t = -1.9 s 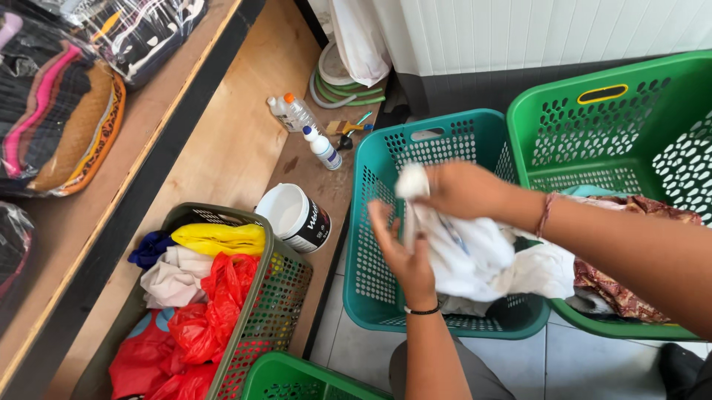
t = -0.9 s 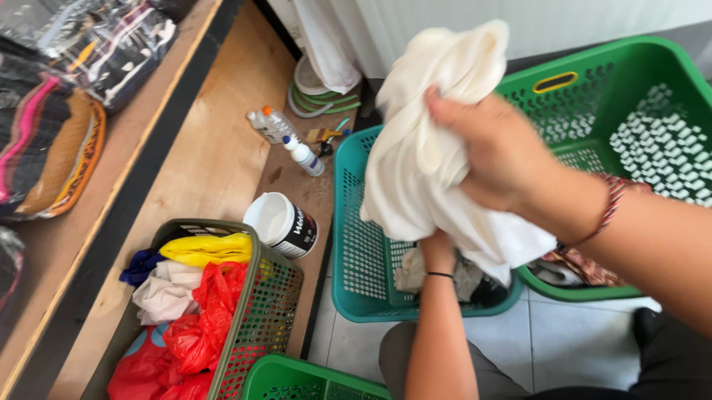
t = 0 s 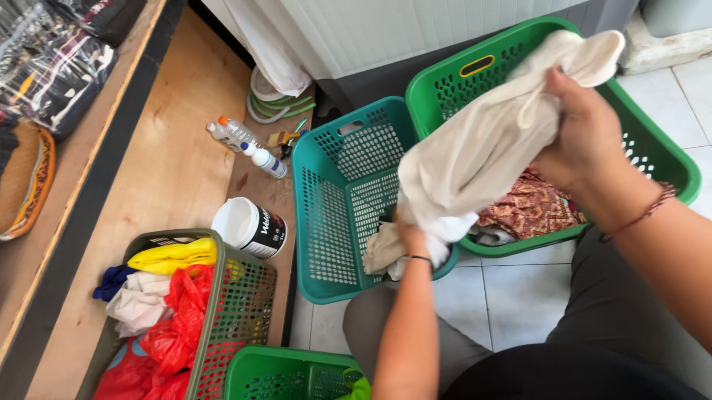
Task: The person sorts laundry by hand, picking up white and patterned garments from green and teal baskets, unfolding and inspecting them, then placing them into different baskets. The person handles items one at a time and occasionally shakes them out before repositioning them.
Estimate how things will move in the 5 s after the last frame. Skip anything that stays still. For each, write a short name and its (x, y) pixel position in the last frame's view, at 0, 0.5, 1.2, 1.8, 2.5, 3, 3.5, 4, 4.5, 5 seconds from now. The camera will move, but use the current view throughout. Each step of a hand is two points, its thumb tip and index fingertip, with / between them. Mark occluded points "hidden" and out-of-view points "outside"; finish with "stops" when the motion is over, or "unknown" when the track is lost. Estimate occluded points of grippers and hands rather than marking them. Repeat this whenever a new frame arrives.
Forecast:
white garment: (473, 156) (345, 212) (407, 205) (412, 183) stops
red-brown batik patterned garment: (528, 206) (520, 174) (530, 177) (510, 169) (531, 135) (527, 168) (536, 132) (515, 174) (519, 171) (533, 163)
left hand: (467, 229)/(452, 209) (348, 223)/(330, 210) (436, 232)/(412, 202) (463, 214)/(459, 199) (419, 197)/(418, 184) (438, 208)/(435, 189) (437, 202)/(445, 195) (437, 198)/(437, 186) (450, 208)/(452, 199) (463, 200)/(457, 187)
right hand: (550, 77)/(521, 75) (509, 223)/(504, 219) (495, 208)/(498, 202) (542, 117)/(528, 122) (602, 79)/(605, 68) (512, 168)/(514, 164) (497, 189)/(475, 167) (485, 188)/(476, 171) (518, 128)/(516, 120) (478, 167)/(476, 153)

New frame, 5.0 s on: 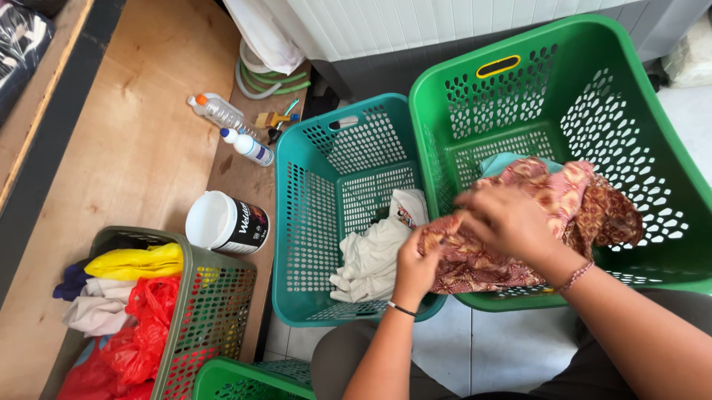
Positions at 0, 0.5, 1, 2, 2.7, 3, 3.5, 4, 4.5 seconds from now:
red-brown batik patterned garment: (528, 222) (499, 219) (511, 224) (503, 223) (503, 222) (506, 220) stops
left hand: (444, 242)/(440, 224) (382, 222)/(387, 210) (404, 231)/(386, 214) (368, 229)/(368, 224) (407, 237)/(398, 225) (445, 253)/(426, 231) (410, 239)/(414, 236) (388, 232)/(396, 226) (387, 232)/(397, 225)
right hand: (463, 218)/(462, 202) (463, 226)/(461, 222) (487, 198)/(471, 192) (481, 197)/(485, 189) (454, 236)/(456, 231) (463, 231)/(462, 243) (450, 266)/(444, 243) (458, 250)/(455, 240) (445, 257)/(445, 240)

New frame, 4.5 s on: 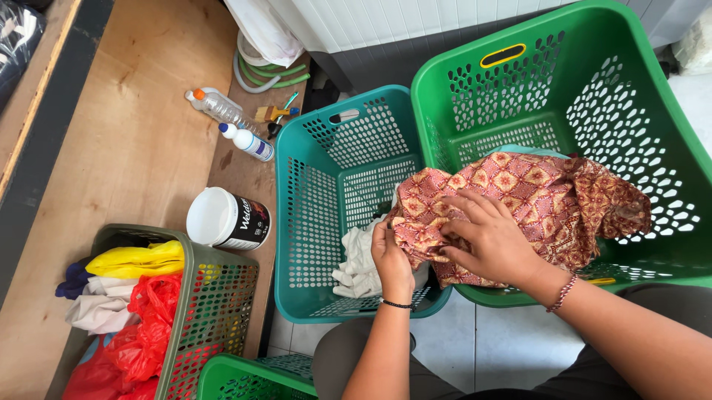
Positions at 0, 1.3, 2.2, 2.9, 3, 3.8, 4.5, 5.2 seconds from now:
red-brown batik patterned garment: (514, 211) (513, 214) (506, 218) (509, 224) (510, 224) (506, 184) (491, 230) (473, 232)
left hand: (390, 226)/(399, 218) (393, 231)/(364, 209) (389, 235)/(387, 235) (431, 251)/(411, 227) (421, 240)/(422, 239) (377, 247)/(378, 232) (436, 256)/(408, 212) (412, 246)/(410, 236)
right hand: (449, 250)/(449, 233) (459, 231)/(455, 225) (472, 215)/(467, 212) (461, 335)/(460, 338) (459, 311)/(452, 315) (503, 233)/(488, 217) (504, 234)/(491, 215) (532, 272)/(532, 260)

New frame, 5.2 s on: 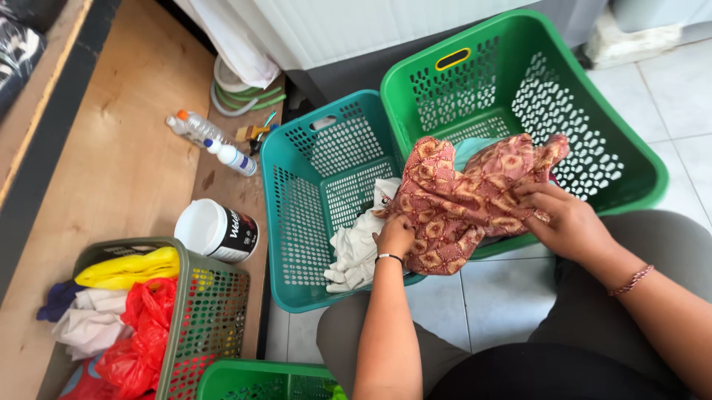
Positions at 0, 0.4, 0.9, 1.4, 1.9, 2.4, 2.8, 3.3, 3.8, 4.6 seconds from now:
red-brown batik patterned garment: (467, 200) (458, 209) (471, 184) (434, 155) (429, 171) (448, 160) (435, 181) (450, 175) (467, 183) (462, 193)
left hand: (412, 229)/(408, 220) (435, 228)/(425, 196) (394, 241)/(384, 220) (311, 153)/(328, 127) (313, 167)/(315, 153) (315, 180)/(316, 162) (303, 191)/(329, 147) (416, 184)/(365, 168) (389, 183)/(376, 163) (389, 210)/(389, 200)
right hand: (525, 216)/(523, 205) (469, 179)/(467, 172) (527, 78)/(530, 75) (509, 76)/(526, 49) (497, 97)/(488, 100) (521, 81)/(531, 73) (468, 134)/(465, 117) (475, 144)/(457, 149) (499, 137)/(480, 150) (481, 131)/(486, 130)

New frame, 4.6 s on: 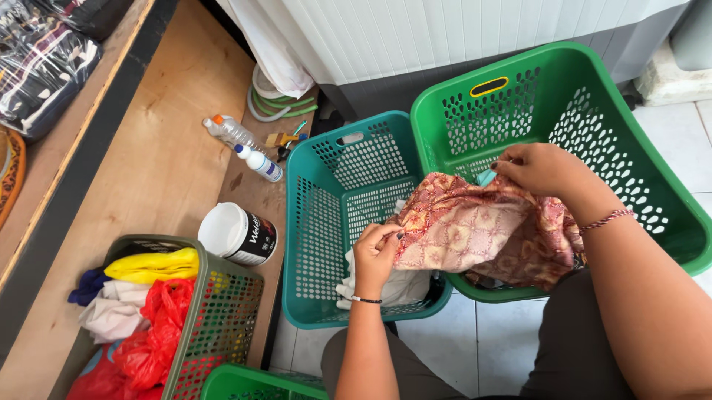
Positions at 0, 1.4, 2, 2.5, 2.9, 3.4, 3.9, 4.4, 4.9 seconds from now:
red-brown batik patterned garment: (473, 228) (461, 227) (472, 226) (412, 236) (420, 227) (409, 256) (417, 206) (404, 252) (382, 250)
left hand: (398, 236)/(399, 226) (376, 239)/(372, 229) (421, 241)/(415, 223) (315, 246)/(314, 233) (322, 243)/(322, 230) (297, 263)/(309, 231) (291, 264)/(301, 232) (280, 277)/(292, 239) (265, 279)/(267, 251)
right hand: (498, 168)/(503, 167) (491, 163)/(497, 158) (417, 241)/(409, 235) (459, 211)/(457, 205) (472, 219)/(470, 215) (462, 254)/(440, 227) (496, 185)/(492, 179) (466, 281)/(416, 229) (453, 224)/(444, 216)

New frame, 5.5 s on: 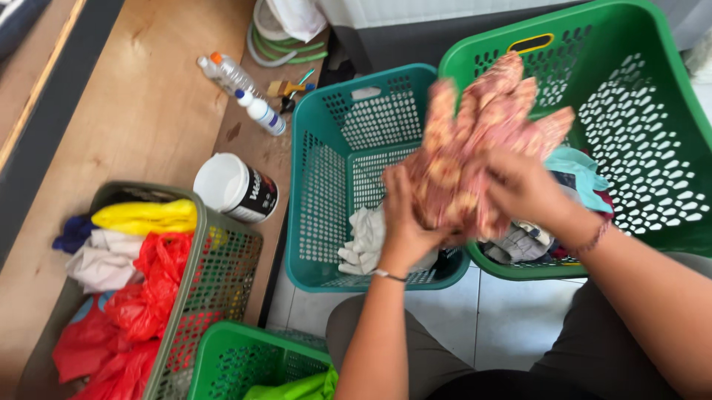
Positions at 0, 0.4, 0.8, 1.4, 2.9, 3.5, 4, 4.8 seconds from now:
red-brown batik patterned garment: (473, 161) (404, 196) (380, 198) (396, 197) stops
cream garment with colorful prints: (532, 230) (532, 230) (532, 230) (508, 205) (491, 209) (451, 203) (450, 198) (471, 221)
left hand: (456, 226)/(398, 170) (393, 195)/(371, 179) (385, 210)/(352, 167) (460, 236)/(445, 198) (437, 197)/(444, 184) (406, 190)/(424, 182) (392, 202)/(420, 192) (448, 232)/(439, 216)
right hand: (490, 186)/(474, 174) (485, 173)/(470, 146) (486, 183)/(473, 167) (532, 199)/(533, 191) (547, 138)/(539, 144) (499, 170)/(498, 162) (502, 170)/(493, 174) (495, 261)/(503, 254)

